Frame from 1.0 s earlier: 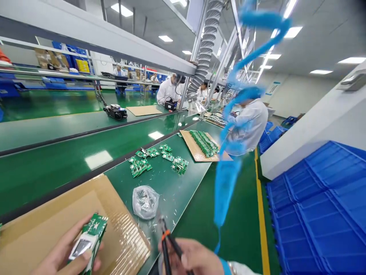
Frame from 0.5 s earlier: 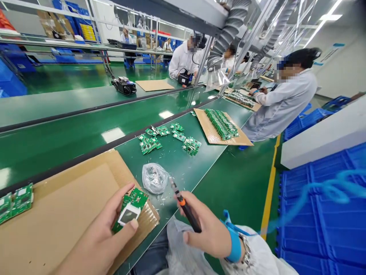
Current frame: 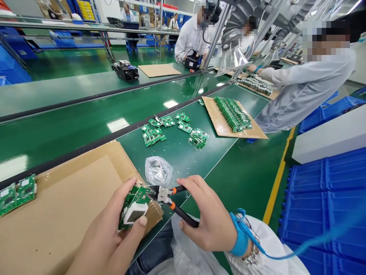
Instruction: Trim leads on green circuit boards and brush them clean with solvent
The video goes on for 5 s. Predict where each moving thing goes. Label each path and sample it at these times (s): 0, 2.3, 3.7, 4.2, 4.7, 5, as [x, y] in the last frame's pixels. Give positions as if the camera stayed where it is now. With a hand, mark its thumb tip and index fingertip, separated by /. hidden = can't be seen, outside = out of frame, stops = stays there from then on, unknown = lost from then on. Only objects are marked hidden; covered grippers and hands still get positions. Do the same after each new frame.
orange and black cutting pliers: [170, 199] [170, 193] [148, 194] hidden hidden hidden
green circuit board: hidden hidden hidden [30, 210] [61, 182] [60, 181]
green circuit board: [136, 208] hidden outside outside outside outside
right hand: [187, 218]/[176, 183] [179, 206]/[174, 183] outside [11, 210]/[18, 208] [43, 184]/[52, 177] [39, 182]/[40, 175]

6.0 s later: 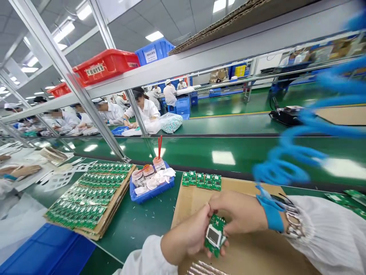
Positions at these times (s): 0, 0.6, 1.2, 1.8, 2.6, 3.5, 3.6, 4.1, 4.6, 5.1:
green circuit board: hidden [225, 200] [222, 182] [223, 181] hidden [228, 186] stops
green circuit board: [214, 236] [214, 232] [207, 229] [208, 228] [228, 213] [229, 189] stops
thin red brush: [159, 148] [159, 148] [159, 148] [159, 148] [159, 148] [159, 148] [159, 148] [141, 160] [138, 153] [140, 155]
left hand: [203, 199]/[230, 229] [200, 200]/[222, 216] [203, 201]/[213, 211] [205, 203]/[215, 212] [220, 193]/[233, 204] [186, 217]/[190, 216] [173, 216]/[176, 217] [133, 206]/[132, 206] [134, 207]/[136, 207] [134, 206]/[137, 207]
right hand: [223, 227]/[211, 220] [221, 190]/[232, 195] [220, 174]/[222, 175] [220, 175]/[221, 172] [236, 207]/[234, 204] [211, 179]/[210, 179] [184, 187]/[184, 181] [131, 156]/[135, 165] [128, 149]/[133, 157] [130, 152]/[133, 158]

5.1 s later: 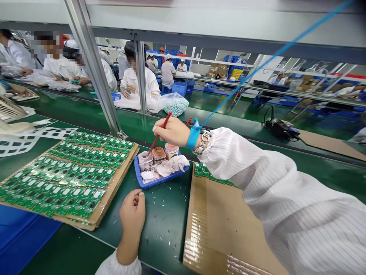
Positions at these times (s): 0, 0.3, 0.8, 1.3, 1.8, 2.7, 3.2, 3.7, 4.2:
thin red brush: [160, 134] [170, 126] [158, 129] [170, 127] [165, 132] [302, 185] [239, 176] [239, 177] [243, 182]
left hand: [142, 193]/[142, 193] [142, 192]/[142, 192] [141, 192]/[141, 192] [141, 191]/[142, 192] [141, 192]/[142, 192] [163, 191]/[159, 187] [195, 173]/[192, 171] [197, 172]/[194, 167] [197, 172]/[194, 168]
right hand: [154, 127]/[158, 137] [165, 123]/[167, 132] [157, 119]/[159, 129] [170, 121]/[170, 128] [163, 123]/[167, 134] [327, 176]/[310, 179] [245, 171]/[245, 175] [241, 170]/[240, 175] [244, 173]/[242, 180]

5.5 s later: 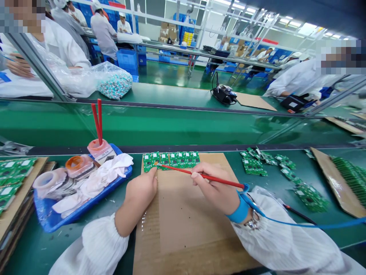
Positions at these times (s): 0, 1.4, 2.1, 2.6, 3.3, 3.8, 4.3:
thin red brush: [199, 175] [211, 188] [220, 187] [221, 182] [222, 185] [222, 183] [231, 186]
left hand: [153, 176]/[154, 169] [162, 182]/[163, 171] [163, 183]/[163, 171] [168, 183]/[168, 170] [173, 184]/[172, 170] stops
right hand: [194, 171]/[195, 182] [205, 183]/[201, 189] [211, 182]/[209, 188] [214, 179]/[212, 184] [215, 180]/[213, 186] [216, 179]/[213, 186] [223, 181]/[221, 189]

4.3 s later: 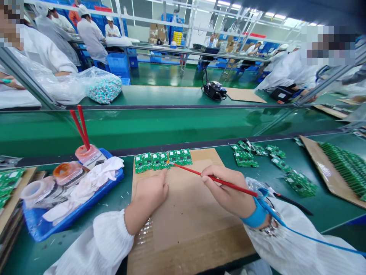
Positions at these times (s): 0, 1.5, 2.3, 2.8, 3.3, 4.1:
thin red brush: [212, 179] [221, 176] [228, 178] [236, 173] [237, 177] [258, 180]
left hand: [165, 182]/[164, 169] [179, 183]/[179, 173] [184, 182]/[183, 175] [185, 182]/[183, 176] [193, 180]/[191, 172] [192, 196]/[189, 187]
right hand: [205, 174]/[204, 182] [212, 171]/[212, 180] [218, 173]/[216, 180] [228, 167]/[227, 176] [226, 171]/[226, 180] [246, 173]/[244, 183]

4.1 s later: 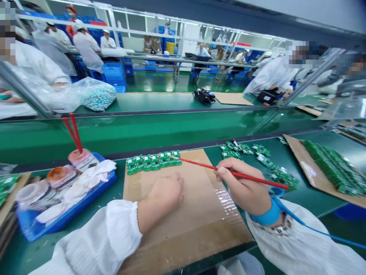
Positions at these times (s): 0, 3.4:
bunch of green circuit boards: [230, 154] [224, 148]
left hand: [180, 193]/[178, 185] [232, 149]/[222, 144]
right hand: [219, 167]/[218, 176] [233, 149]/[229, 147]

